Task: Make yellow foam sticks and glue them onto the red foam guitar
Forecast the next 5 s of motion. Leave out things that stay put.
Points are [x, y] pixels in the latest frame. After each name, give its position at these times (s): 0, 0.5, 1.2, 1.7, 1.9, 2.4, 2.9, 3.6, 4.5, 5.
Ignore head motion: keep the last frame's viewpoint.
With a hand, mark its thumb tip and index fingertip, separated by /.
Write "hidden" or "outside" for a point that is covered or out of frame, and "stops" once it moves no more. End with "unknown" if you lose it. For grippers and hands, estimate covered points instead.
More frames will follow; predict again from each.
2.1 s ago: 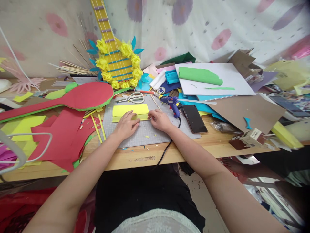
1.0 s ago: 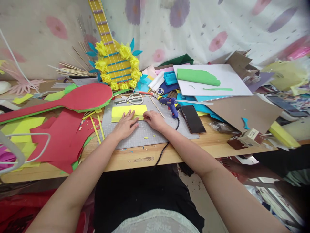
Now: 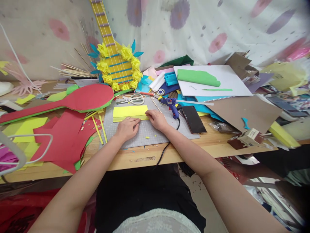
folded yellow sheet: [131, 112] [131, 112] [131, 112] [130, 112] [129, 112] [129, 112] [128, 104] [131, 106] [130, 110] [128, 107]
white-handled scissors: [132, 100] [132, 100] [132, 100] [132, 100] [132, 100] [132, 100] [132, 100] [132, 100] [137, 99] [157, 115]
left hand: [138, 124]/[141, 120] [137, 124]/[140, 120] [137, 125]/[141, 121] [135, 118]/[137, 121] [136, 114]/[137, 118] [129, 115]/[130, 117] [127, 115]/[129, 117] [128, 112]/[128, 114] [127, 113]/[127, 115] [129, 107]/[129, 109]
right hand: [149, 116]/[145, 115] [145, 119]/[145, 120] [144, 119]/[144, 120] [145, 118]/[144, 119] [143, 118]/[142, 119] [139, 111]/[139, 111] [140, 107]/[141, 107] [142, 108]/[143, 107] [140, 101]/[140, 99] [154, 120]/[157, 121]

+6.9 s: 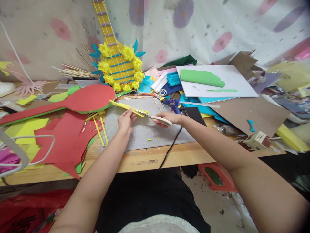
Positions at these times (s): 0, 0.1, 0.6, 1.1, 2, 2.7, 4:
white-handled scissors: [156, 118] [156, 118] [155, 117] [156, 117] [155, 117] [149, 117] [149, 116]
right hand: [152, 122]/[158, 124] [152, 122]/[158, 124] [151, 121]/[158, 124] [152, 121]/[159, 123] [152, 120]/[159, 125] [145, 120]/[151, 124] [146, 115]/[150, 125]

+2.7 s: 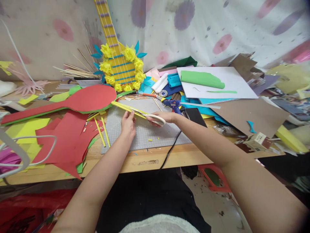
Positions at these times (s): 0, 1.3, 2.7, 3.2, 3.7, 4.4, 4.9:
white-handled scissors: [150, 117] [151, 116] [147, 114] [146, 113] [142, 111] [145, 110] [139, 111]
right hand: [146, 120]/[152, 124] [147, 115]/[151, 125] [144, 117]/[152, 121] [143, 114]/[148, 123] [137, 111]/[143, 120] [143, 107]/[149, 121] [139, 102]/[139, 119]

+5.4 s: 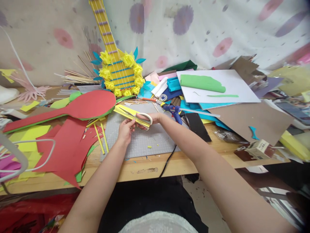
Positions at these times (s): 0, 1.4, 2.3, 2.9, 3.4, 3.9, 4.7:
thin yellow stick: hidden hidden [130, 119] [124, 116] [127, 115] [125, 113] [123, 113]
white-handled scissors: [139, 118] [138, 115] [134, 113] [147, 119] [150, 118] stops
blue hot glue gun: [174, 111] [174, 111] [174, 111] [174, 111] [175, 111] [165, 117] [157, 124]
left hand: [137, 119]/[133, 121] [136, 119]/[132, 120] [136, 118]/[131, 119] [132, 116]/[127, 118] [132, 117]/[129, 117] [131, 117]/[127, 117] [129, 116]/[125, 116]
right hand: [135, 113]/[138, 127] [133, 116]/[138, 123] [132, 112]/[136, 120] [157, 117]/[156, 116] [170, 114]/[175, 112] [162, 119]/[162, 123] [154, 128]/[154, 126]

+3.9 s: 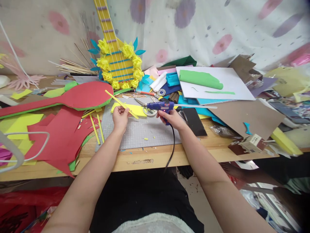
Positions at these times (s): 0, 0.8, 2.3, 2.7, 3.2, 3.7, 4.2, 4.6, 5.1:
thin yellow stick: [122, 104] [120, 104] [129, 107] [131, 108] [128, 108] [124, 108] [125, 106] stops
blue hot glue gun: [163, 107] [154, 116] [154, 113] [156, 111] [172, 104] stops
left hand: [128, 108]/[124, 108] [127, 108]/[122, 108] [134, 110]/[130, 110] [135, 111]/[131, 111] [133, 108]/[129, 109] [130, 107]/[126, 109] [131, 106]/[127, 107] stops
right hand: [159, 110]/[159, 116] [151, 120]/[151, 119] [150, 118]/[150, 116] [152, 115]/[153, 116] [167, 105]/[168, 109] [170, 115]/[176, 114] [138, 113]/[136, 118] [138, 116]/[137, 121] [138, 122]/[135, 122]

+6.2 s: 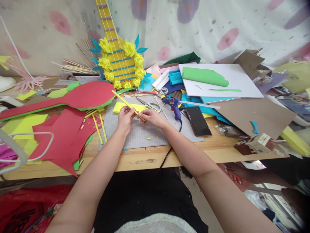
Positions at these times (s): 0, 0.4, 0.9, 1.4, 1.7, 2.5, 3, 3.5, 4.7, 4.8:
thin yellow stick: [129, 106] [126, 105] [129, 107] [129, 107] [128, 106] [131, 107] [133, 107] [134, 109] [131, 111] [131, 111]
right hand: [137, 114]/[140, 120] [137, 118]/[139, 118] [137, 114]/[140, 119] [136, 113]/[140, 119] [136, 115]/[141, 120] [136, 116]/[139, 113] [136, 116]/[138, 116] [139, 118]/[140, 117] [173, 111]/[178, 110] [169, 110]/[173, 110]

